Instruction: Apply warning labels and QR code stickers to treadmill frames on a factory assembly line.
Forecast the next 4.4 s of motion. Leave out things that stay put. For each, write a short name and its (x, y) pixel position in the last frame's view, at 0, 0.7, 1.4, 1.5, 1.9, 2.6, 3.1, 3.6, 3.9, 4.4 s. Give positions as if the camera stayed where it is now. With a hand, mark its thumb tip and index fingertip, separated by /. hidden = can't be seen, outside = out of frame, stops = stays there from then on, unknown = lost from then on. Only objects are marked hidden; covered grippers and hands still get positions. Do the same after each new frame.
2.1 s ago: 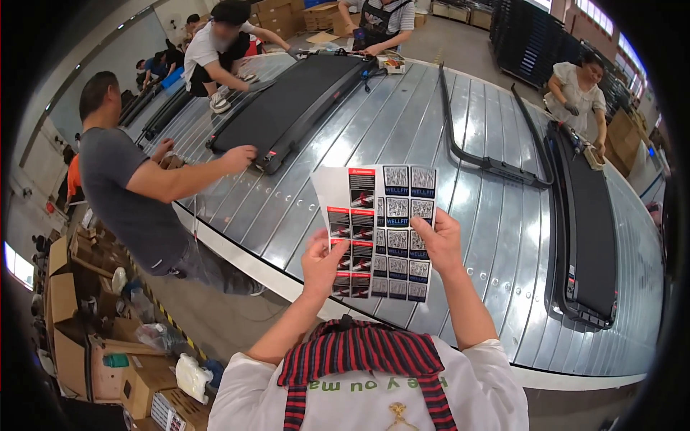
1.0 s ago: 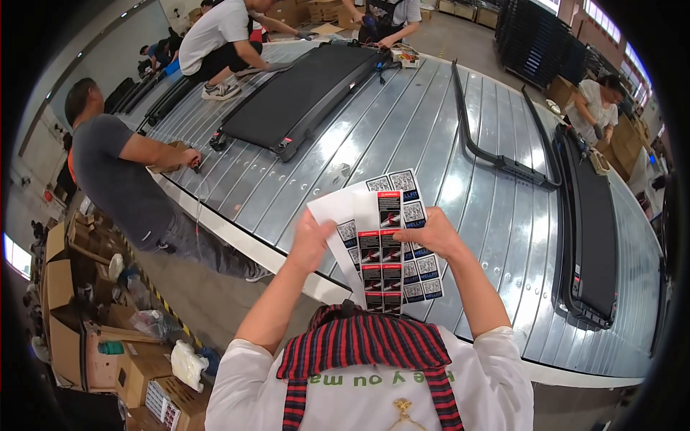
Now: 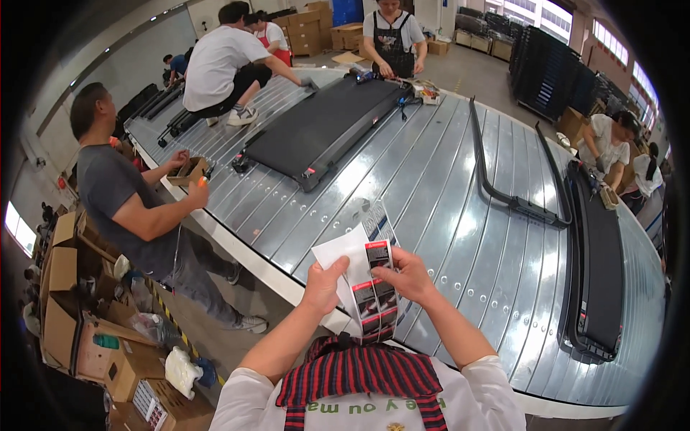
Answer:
sticker sheets with warning and QR labels: (364, 272) (360, 327) (355, 388) (364, 391) (456, 355) (505, 334) (490, 299) (470, 317) (465, 327) (439, 350)
red and black warning label: (378, 255) (366, 295) (371, 365) (380, 368) (511, 333) (553, 323) (506, 259) (496, 265) (482, 280) hidden
left hand: (344, 257)/(348, 247) (347, 301)/(354, 294) (350, 368)/(360, 356) (360, 371)/(371, 359) (451, 336)/(451, 325) (510, 316)/(506, 310) (493, 295)/(483, 288) (449, 319)/(446, 314) (443, 335)/(441, 328) (416, 348)/(420, 342)
right hand: (376, 271)/(373, 256) (362, 311)/(368, 297) (371, 366)/(371, 361) (382, 371)/(380, 366) (525, 335)/(520, 331) (519, 335)/(519, 331) (509, 301)/(514, 272) (501, 301)/(506, 274) (489, 319)/(493, 291) (466, 346)/(464, 322)

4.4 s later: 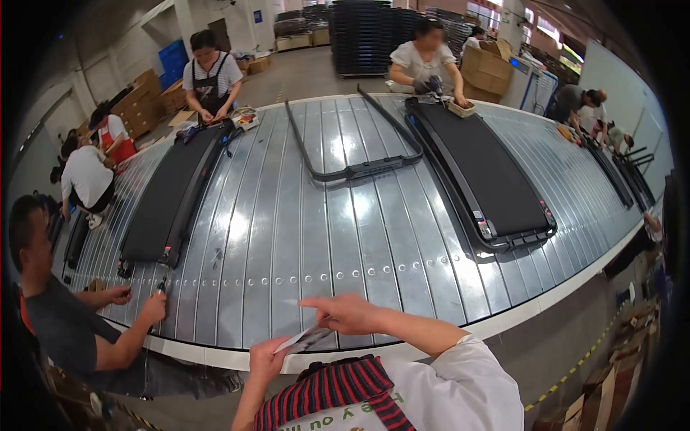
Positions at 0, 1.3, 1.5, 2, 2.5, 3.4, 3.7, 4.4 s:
sticker sheets with warning and QR labels: (304, 339) (316, 392) (297, 420) outside outside (390, 398) (384, 394) (373, 395)
red and black warning label: hidden (329, 307) (297, 340) (294, 377) (316, 353) hidden hidden hidden
left hand: (288, 347)/(290, 340) (296, 403)/(298, 395) (282, 429)/(283, 424) outside outside (361, 414)/(364, 402) (360, 411)/(361, 397) (343, 408)/(350, 397)
right hand: (325, 325)/(300, 305) (342, 312)/(339, 311) (310, 344)/(308, 342) (306, 388)/(306, 381) (332, 370)/(329, 360) unknown

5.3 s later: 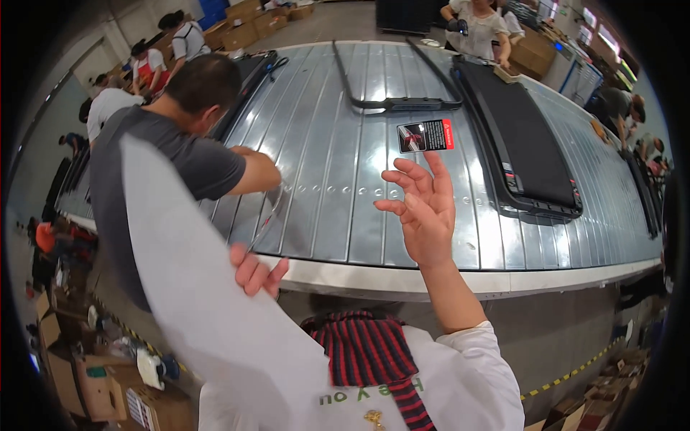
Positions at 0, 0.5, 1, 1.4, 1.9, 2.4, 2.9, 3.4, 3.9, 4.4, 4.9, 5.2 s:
sticker sheets with warning and QR labels: (221, 302) (214, 285) (196, 280) (199, 275) (169, 268) (197, 274) (219, 261) (158, 264) (160, 220) (189, 213) (192, 200) (198, 185)
red and black warning label: (425, 136) (375, 182) (338, 193) (320, 241) (334, 179) (326, 175) (268, 202) (187, 221) (223, 213) (237, 195) (223, 165) (224, 156)
left hand: (232, 260)/(232, 266) (262, 246)/(263, 259) (240, 246)/(238, 259) (239, 247)/(239, 256) (217, 248)/(213, 252) (215, 246)/(218, 256) (200, 266)/(212, 256) (146, 279)/(155, 265) (151, 242)/(155, 236) (176, 219)/(179, 214) (194, 194)/(194, 193) (204, 178)/(204, 176)
right hand: (410, 195)/(425, 149) (353, 244)/(368, 195) (318, 248)/(321, 202) (320, 255)/(305, 231) (328, 234)/(339, 188) (323, 225)/(330, 184) (271, 232)/(276, 210) (191, 246)/(194, 226) (226, 221)/(228, 217) (239, 197)/(241, 198) (224, 163)/(226, 166) (227, 153)/(228, 156)

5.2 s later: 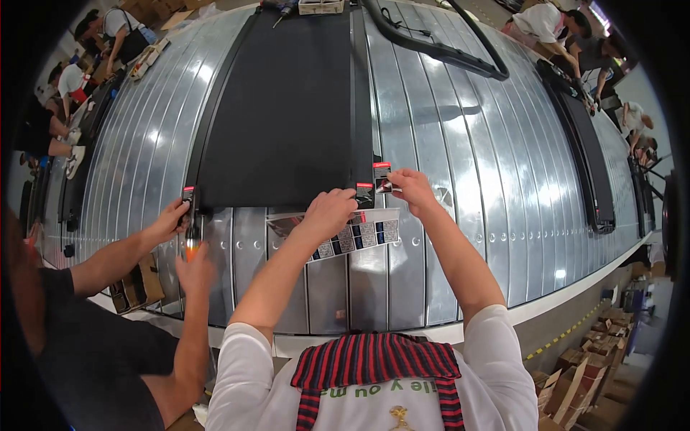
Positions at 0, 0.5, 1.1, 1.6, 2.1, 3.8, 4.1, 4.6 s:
red and black warning label: (382, 178) (369, 170) (368, 170) (372, 168) stops
left hand: (349, 218)/(346, 215) (350, 212)/(346, 209) (347, 211)/(344, 208) (345, 210)/(343, 207) (347, 212)/(344, 208) (345, 206)/(346, 202) (344, 205)/(348, 201) (350, 207)/(350, 203)
right hand: (389, 174)/(389, 178) (374, 166)/(374, 169) stops

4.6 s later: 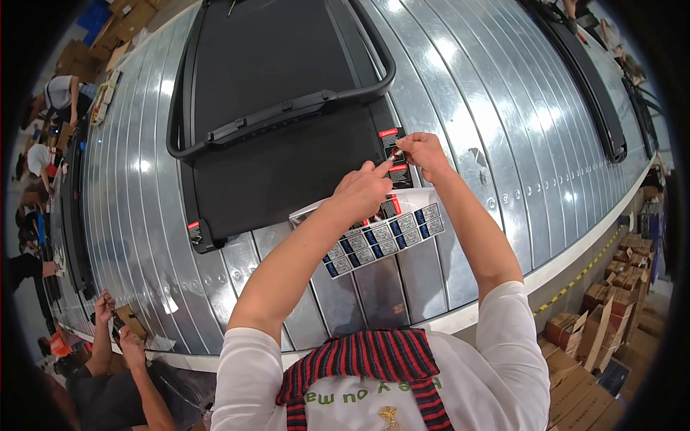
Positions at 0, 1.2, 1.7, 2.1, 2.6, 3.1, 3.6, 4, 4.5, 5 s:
sticker sheets with warning and QR labels: (372, 230) (325, 240) (293, 360) (281, 415) outside outside (197, 365) (180, 344) (192, 310) (201, 274)
blue and white QR code sticker: hidden (375, 188) (261, 356) hidden hidden hidden hidden (155, 354) (149, 305) (198, 197)
left hand: (380, 201)/(379, 195) (294, 247)/(299, 231) (241, 369)/(238, 332) (260, 417)/(270, 395) outside/(291, 427) outside/(269, 422) (191, 336)/(194, 321) (186, 343)/(177, 323) (177, 297)/(185, 290) (198, 246)/(203, 241)
right hand: (396, 142)/(399, 145) (405, 205)/(383, 197) (331, 335)/(336, 313) (293, 420)/(284, 412) outside (295, 429)/(293, 426) (183, 375)/(180, 376) (175, 343)/(169, 338) (174, 301)/(176, 304) (220, 192)/(223, 195)

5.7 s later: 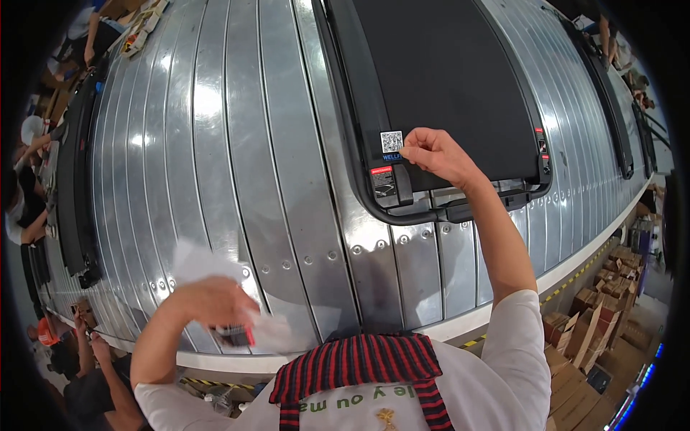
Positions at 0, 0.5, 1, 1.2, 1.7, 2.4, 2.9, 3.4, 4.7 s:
sticker sheets with warning and QR labels: (232, 302) (301, 219) (313, 210) (313, 210) (316, 207) (319, 207) (280, 303) (280, 389) outside
blue and white QR code sticker: (391, 145) (378, 148) (378, 149) (378, 150) (378, 150) (375, 150) (390, 166) stops
left hand: (248, 325)/(255, 317) (326, 211)/(334, 207) (348, 194)/(356, 190) (348, 194)/(355, 191) (352, 193)/(358, 191) (362, 186)/(362, 184) (272, 317)/(284, 311) (241, 394)/(250, 399) outside
right hand: (405, 151)/(410, 156) (388, 150)/(393, 156) (389, 150)/(392, 155) (389, 152)/(392, 157) (389, 151)/(393, 156) (393, 148)/(394, 138) outside unknown

